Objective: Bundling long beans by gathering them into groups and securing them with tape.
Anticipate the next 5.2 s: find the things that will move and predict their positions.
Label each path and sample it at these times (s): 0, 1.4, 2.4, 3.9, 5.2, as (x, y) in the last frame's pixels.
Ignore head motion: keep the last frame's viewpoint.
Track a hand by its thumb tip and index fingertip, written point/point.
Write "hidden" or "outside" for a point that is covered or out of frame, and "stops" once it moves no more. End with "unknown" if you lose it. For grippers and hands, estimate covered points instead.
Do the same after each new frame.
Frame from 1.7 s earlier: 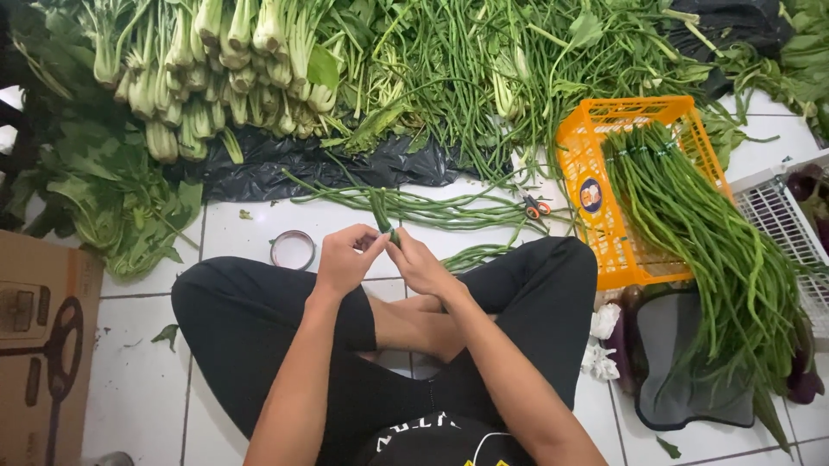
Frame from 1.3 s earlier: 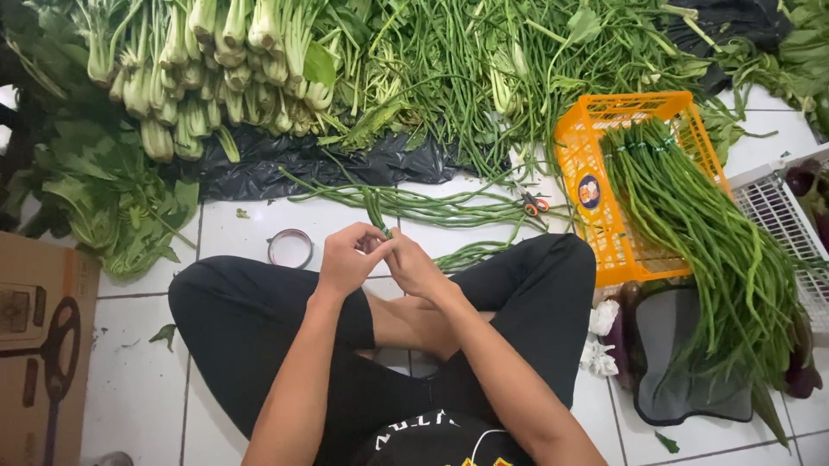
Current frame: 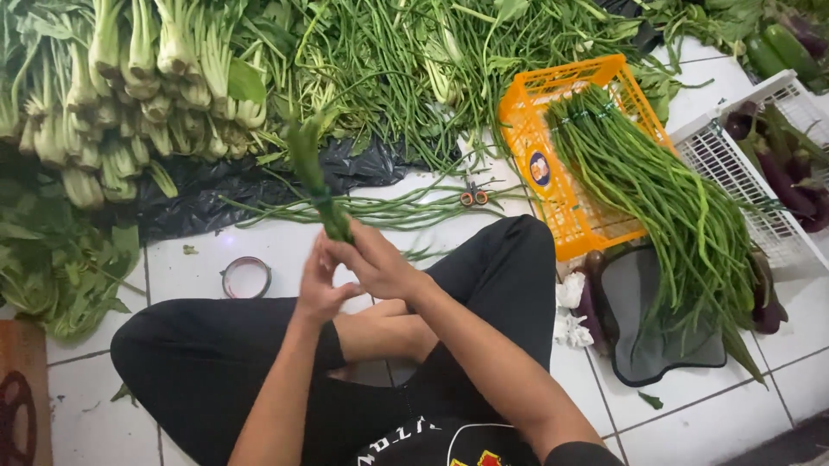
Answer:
taped bundle of long beans: (334, 220) hidden (630, 172) hidden hidden
bunch of loose long beans: (382, 210) (382, 210) (382, 210) (382, 210) (362, 237)
orange-handled scissors: (473, 194) (473, 194) (473, 194) (443, 225) (442, 226)
left hand: (373, 292)/(345, 242) (410, 282)/(407, 284) (388, 288)/(393, 285) (353, 291)/(364, 276) (332, 236)/(322, 222)
right hand: (327, 242)/(328, 255) (786, 40)/(814, 35) (594, 154)/(596, 142) (458, 231)/(444, 235) (344, 246)/(341, 230)

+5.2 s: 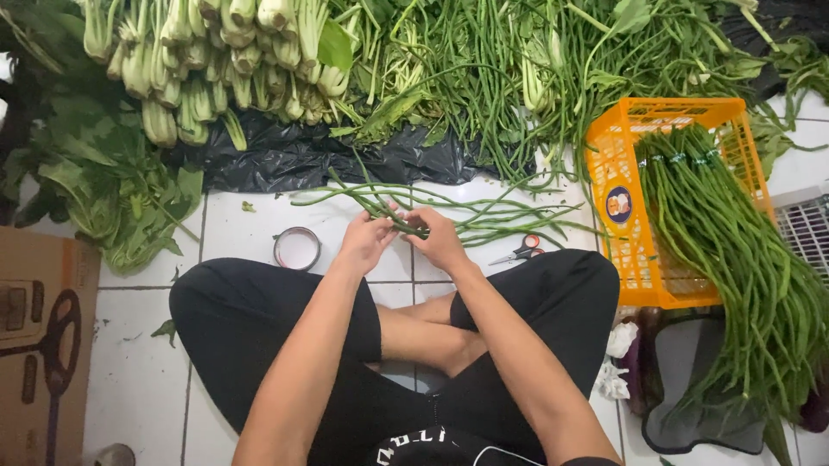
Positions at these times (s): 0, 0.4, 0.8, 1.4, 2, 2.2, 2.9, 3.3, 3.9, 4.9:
bunch of loose long beans: (421, 227) (422, 222) (424, 223) (421, 239) (428, 238) (429, 238) (414, 225) (413, 210) (403, 257) (408, 265)
left hand: (394, 222)/(385, 203) (392, 225)/(384, 192) (383, 213)/(378, 191) (386, 204)/(385, 203) (368, 201)/(374, 212) (361, 196)/(371, 211) (339, 193)/(357, 211) (302, 192)/(324, 208) (315, 195)/(320, 223) (307, 193)/(319, 217)
right hand: (405, 236)/(406, 218) (399, 228)/(409, 212) (406, 216)/(411, 213) (414, 204)/(409, 193) (452, 144)/(455, 152) (447, 154)/(447, 157) (447, 239)/(447, 228) (512, 217)/(512, 208) (519, 207)/(511, 191) (455, 208)/(438, 167)

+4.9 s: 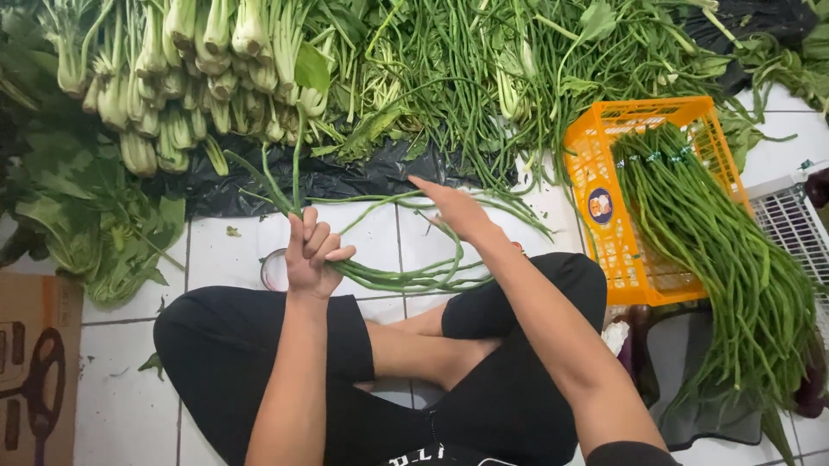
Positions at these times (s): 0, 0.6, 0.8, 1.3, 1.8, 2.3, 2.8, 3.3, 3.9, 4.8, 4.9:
bunch of loose long beans: (395, 277) (389, 268) (394, 245) (402, 263) (409, 253) (417, 243) (405, 253) (403, 258) (398, 263) stops
left hand: (288, 213)/(301, 237) (271, 215)/(293, 233) (277, 216)/(301, 230) (359, 220)/(374, 231) (388, 240)/(397, 230) (366, 231)/(368, 221) (328, 211)/(333, 217) (316, 214)/(325, 222) (346, 213)/(333, 210) (315, 211)/(321, 211) (318, 211)/(327, 212)
right hand: (438, 218)/(418, 179) (405, 299)/(406, 286) (470, 257)/(466, 245) (411, 272)/(414, 244) (393, 258)/(400, 269) (405, 241)/(408, 259) (397, 258)/(396, 258) (398, 261)/(393, 257) (394, 264)/(392, 261) (387, 266)/(384, 241) (383, 265)/(380, 251)

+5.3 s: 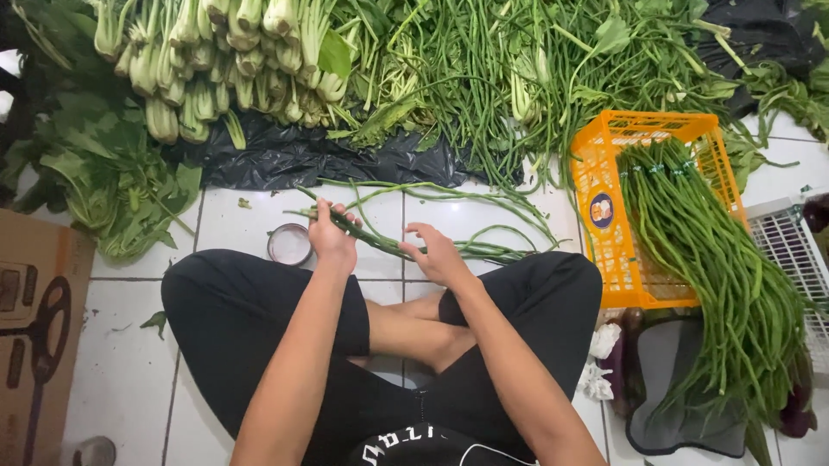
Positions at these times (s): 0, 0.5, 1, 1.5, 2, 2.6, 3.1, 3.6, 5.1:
bunch of loose long beans: (402, 250) (403, 263) (408, 255) (414, 244) (429, 230) (433, 253) (411, 262) stops
left hand: (318, 198)/(328, 204) (337, 204)/(340, 216) (337, 190)/(353, 211) (323, 193)/(345, 217) (317, 194)/(341, 212) (388, 205)/(383, 216) (393, 228)/(391, 230) (385, 210)/(400, 218) (396, 217)/(406, 222)
right hand: (399, 246)/(406, 236) (406, 240)/(403, 237) (397, 268)/(400, 233) (448, 257)/(450, 248) (512, 226)/(506, 211) (436, 221)/(432, 205) (362, 219)/(353, 207) (368, 217)/(371, 193) (378, 214)/(374, 200)

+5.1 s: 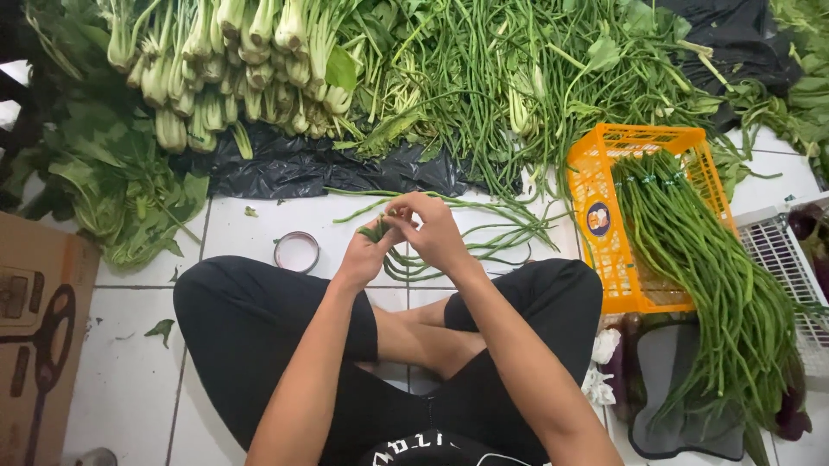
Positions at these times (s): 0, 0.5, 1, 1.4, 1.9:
bunch of loose long beans: (417, 267) (421, 263) (427, 238) (433, 247) (444, 234)
left hand: (403, 225)/(412, 229) (384, 213)/(398, 225) (300, 196)/(327, 221) (299, 198)/(335, 227) (308, 198)/(336, 230)
right hand: (386, 221)/(383, 208) (383, 252)/(398, 200) (511, 240)/(496, 228) (523, 251)/(514, 242) (553, 227)/(552, 213)

